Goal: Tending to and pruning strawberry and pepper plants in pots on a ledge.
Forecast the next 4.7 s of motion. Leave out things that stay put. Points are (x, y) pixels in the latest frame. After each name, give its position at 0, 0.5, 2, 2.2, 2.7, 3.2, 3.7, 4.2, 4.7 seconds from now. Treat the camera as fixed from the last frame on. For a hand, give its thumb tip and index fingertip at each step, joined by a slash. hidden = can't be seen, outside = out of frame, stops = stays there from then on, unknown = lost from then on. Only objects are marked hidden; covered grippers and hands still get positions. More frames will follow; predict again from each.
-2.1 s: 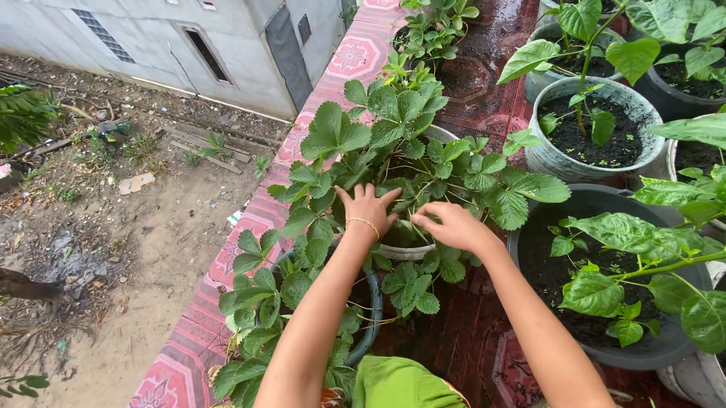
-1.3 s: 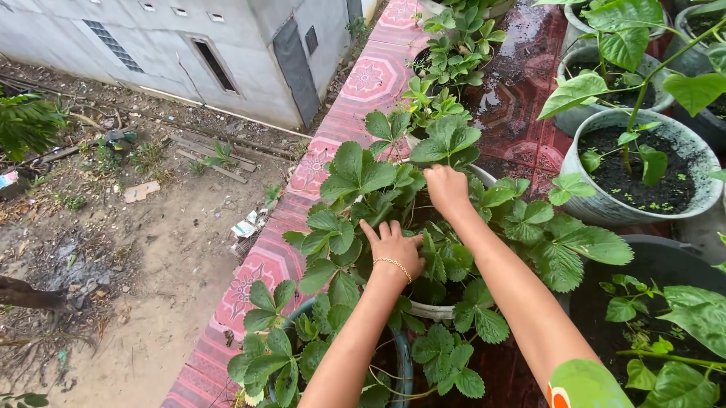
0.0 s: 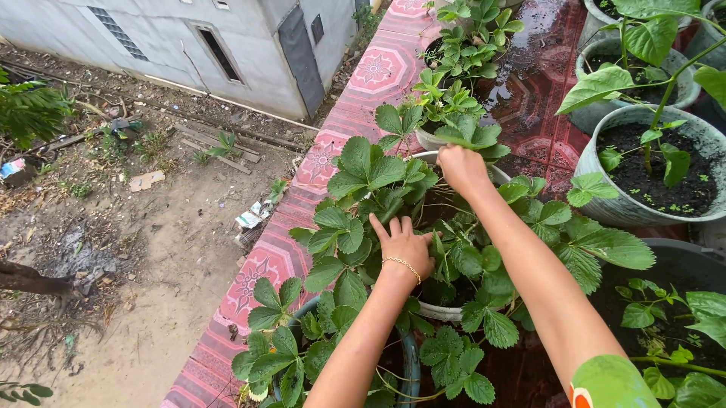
small dried strawberry leaf scrap: hidden hidden hidden hidden hidden hidden (443, 205) (415, 216) (285, 300)
left hand: (431, 261)/(432, 235) (434, 204)/(419, 183) (403, 261)/(385, 230) (403, 260)/(385, 230) (405, 261)/(385, 232) (405, 262)/(385, 230) (413, 258)/(394, 217) (418, 206)/(423, 190) (285, 298)/(288, 292)
right hand: (446, 162)/(448, 163) (445, 157)/(443, 157) (416, 231)/(419, 219) (420, 226)/(420, 222) (439, 232)/(437, 229) (428, 242)/(421, 228) (443, 202)/(446, 198) (430, 213)/(417, 208) (336, 331)/(315, 290)

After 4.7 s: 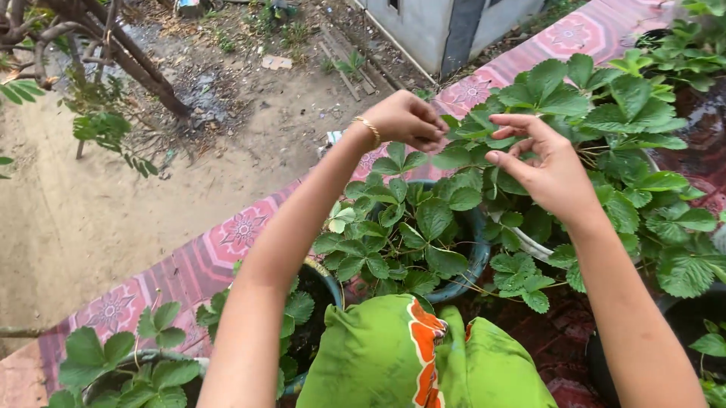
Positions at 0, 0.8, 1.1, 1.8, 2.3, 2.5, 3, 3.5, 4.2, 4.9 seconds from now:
left hand: (440, 134)/(441, 135) (455, 158)/(445, 161) (563, 191)/(580, 175) (532, 209)/(539, 197) (532, 209)/(545, 195) (533, 209)/(546, 193) (595, 123)/(604, 87) (356, 155)/(353, 156) (424, 194)/(407, 191) (506, 188)/(529, 157)
right hand: (491, 159)/(493, 121) (559, 203)/(563, 191) (560, 221)/(560, 214) (542, 177)/(562, 173) (573, 178)/(570, 170) (575, 179)/(570, 172) (614, 124)/(613, 111) (554, 176)/(545, 165) (600, 219)/(593, 201) (528, 209)/(529, 198)

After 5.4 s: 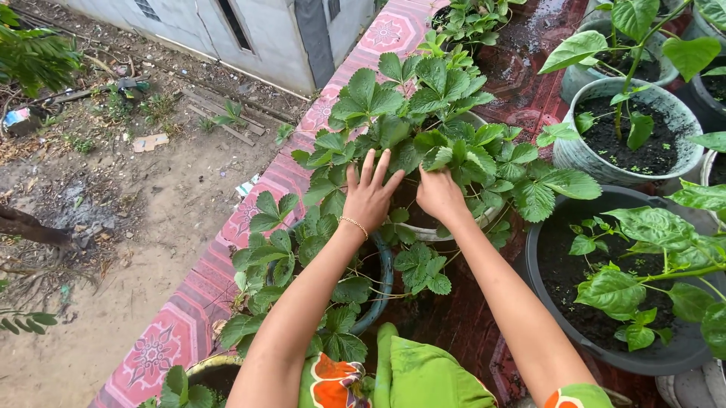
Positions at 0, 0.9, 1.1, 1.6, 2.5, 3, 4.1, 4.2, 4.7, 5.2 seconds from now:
left hand: (384, 193)/(400, 171) (384, 205)/(381, 192) (386, 208)/(383, 196) (384, 207)/(385, 196) (282, 204)/(275, 204) (210, 287)/(206, 284) (390, 229)/(397, 216) (391, 234)/(394, 218) (379, 229)/(385, 211) (374, 221)/(380, 204)
right hand: (423, 186)/(419, 166) (407, 180)/(404, 173) (408, 180)/(404, 176) (416, 170)/(414, 160) (419, 160)/(412, 154) (408, 208)/(386, 195) (427, 217)/(417, 219) (412, 209)/(408, 204) stops

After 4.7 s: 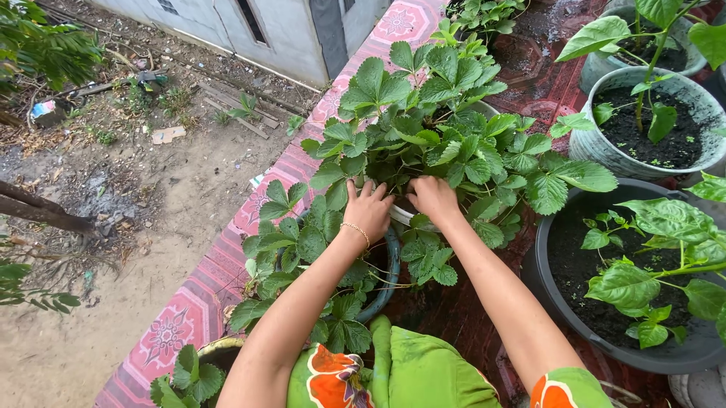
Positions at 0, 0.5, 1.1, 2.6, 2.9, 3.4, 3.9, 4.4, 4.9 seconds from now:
left hand: (383, 217)/(389, 199) (378, 209)/(383, 192) (390, 227)/(383, 207) (376, 178)/(374, 172) (378, 178)/(376, 170) (303, 196)/(300, 190) (235, 271)/(231, 253) (473, 182)/(481, 168) (430, 180)/(428, 177)
right hand: (409, 198)/(412, 191) (415, 197)/(408, 191) (411, 196)/(400, 182) (407, 206)/(404, 205) (408, 204)/(405, 203) (412, 202)/(406, 195) (494, 165)/(514, 139) (432, 211)/(438, 192) (481, 182)/(459, 163)

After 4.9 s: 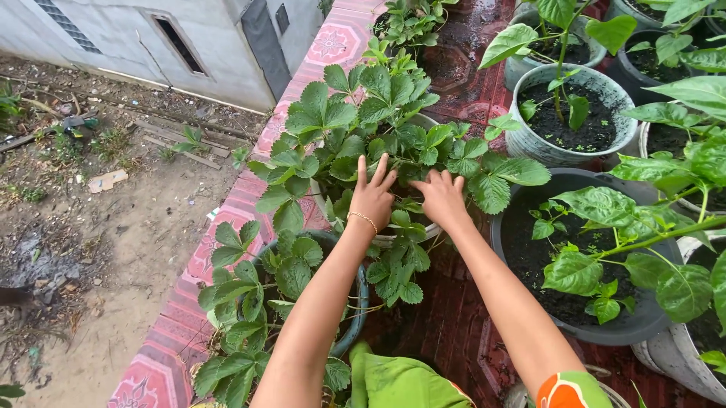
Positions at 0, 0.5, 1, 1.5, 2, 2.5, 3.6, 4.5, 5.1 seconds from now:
left hand: (386, 204)/(383, 200) (382, 206)/(378, 206) (383, 207)/(379, 206) (379, 208)/(377, 209) (379, 206)/(378, 207) (378, 208)/(377, 209) (343, 194)/(349, 192) (186, 333)/(180, 328) (252, 264)/(245, 260)
right hand: (434, 198)/(412, 182) (428, 193)/(416, 179) (412, 189)/(418, 183) (417, 194)/(417, 183) (409, 174)/(414, 175) (408, 174)/(413, 172) (363, 196)/(356, 190) (470, 204)/(472, 185) (459, 222)/(471, 202)

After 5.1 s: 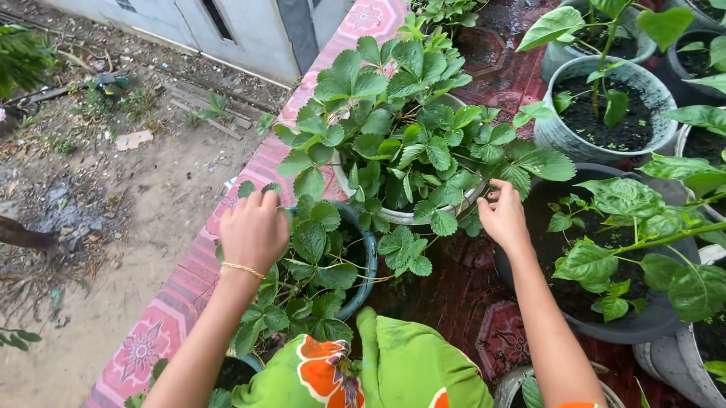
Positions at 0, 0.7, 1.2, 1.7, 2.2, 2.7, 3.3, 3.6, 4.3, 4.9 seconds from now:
white pot with strawberry plant: (411, 159) (413, 149) (406, 142) (399, 133) (399, 135) (393, 135) stops
left hand: (278, 211)/(271, 207) (355, 198)/(350, 193) (359, 201)/(349, 194) (359, 190)/(347, 182) (365, 197)/(351, 189) (365, 212)/(358, 205) (515, 233)/(516, 223) (514, 218)/(514, 212) (522, 222)/(523, 216) (520, 213)/(521, 208)
right hand: (480, 198)/(495, 180) (463, 203)/(477, 186) (466, 191)/(469, 174) (454, 181)/(462, 165) (454, 176)/(467, 153) (506, 239)/(508, 238) (594, 252)/(603, 246) (584, 245)/(594, 248) (622, 241)/(631, 234) (588, 222)/(596, 221)

